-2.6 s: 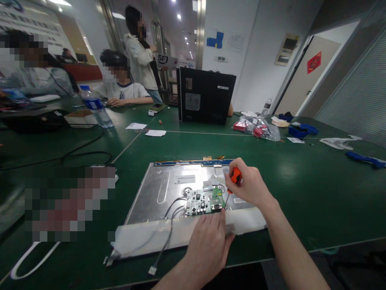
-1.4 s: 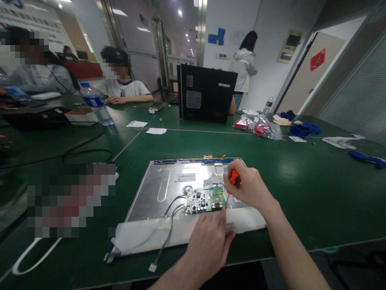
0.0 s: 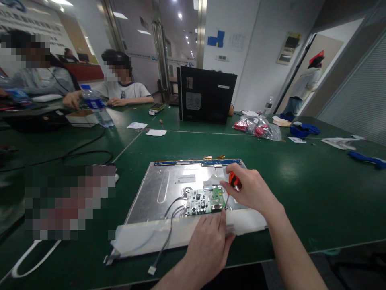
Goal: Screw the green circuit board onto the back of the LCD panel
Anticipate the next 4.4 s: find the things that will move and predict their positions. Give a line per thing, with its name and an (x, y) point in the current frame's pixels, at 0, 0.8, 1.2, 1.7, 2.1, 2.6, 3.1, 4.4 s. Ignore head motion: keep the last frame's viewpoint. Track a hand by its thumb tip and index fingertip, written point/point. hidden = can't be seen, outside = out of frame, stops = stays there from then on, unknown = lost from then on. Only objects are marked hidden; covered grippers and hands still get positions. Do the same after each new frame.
orange and black screwdriver: (233, 182) (233, 182) (233, 182) (233, 182) (232, 182) (241, 176) (247, 196) (267, 191)
LCD panel with green circuit board: (191, 201) (191, 201) (191, 201) (191, 201) (191, 201) (191, 201) (199, 200) (245, 187)
left hand: (230, 234)/(228, 215) (229, 234)/(228, 214) (229, 235)/(228, 215) (230, 235)/(228, 215) (230, 234)/(228, 215) (231, 234)/(229, 216) (159, 210)/(151, 198) (215, 204)/(200, 186)
right hand: (223, 183)/(225, 177) (221, 182)/(225, 174) (223, 181)/(225, 175) (220, 185)/(224, 175) (223, 184)/(224, 174) (234, 175)/(235, 167) (245, 195)/(243, 195) (270, 195)/(267, 196)

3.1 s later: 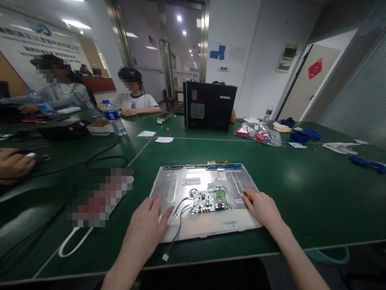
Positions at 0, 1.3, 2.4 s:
orange and black screwdriver: (247, 197) (267, 193) (277, 183)
LCD panel with green circuit board: (204, 198) (245, 188) (255, 187)
left hand: (170, 206)/(162, 197) (219, 203)/(204, 187) (231, 206)/(215, 188)
right hand: (245, 195)/(244, 195) (269, 196)/(267, 198) (272, 182)/(273, 187)

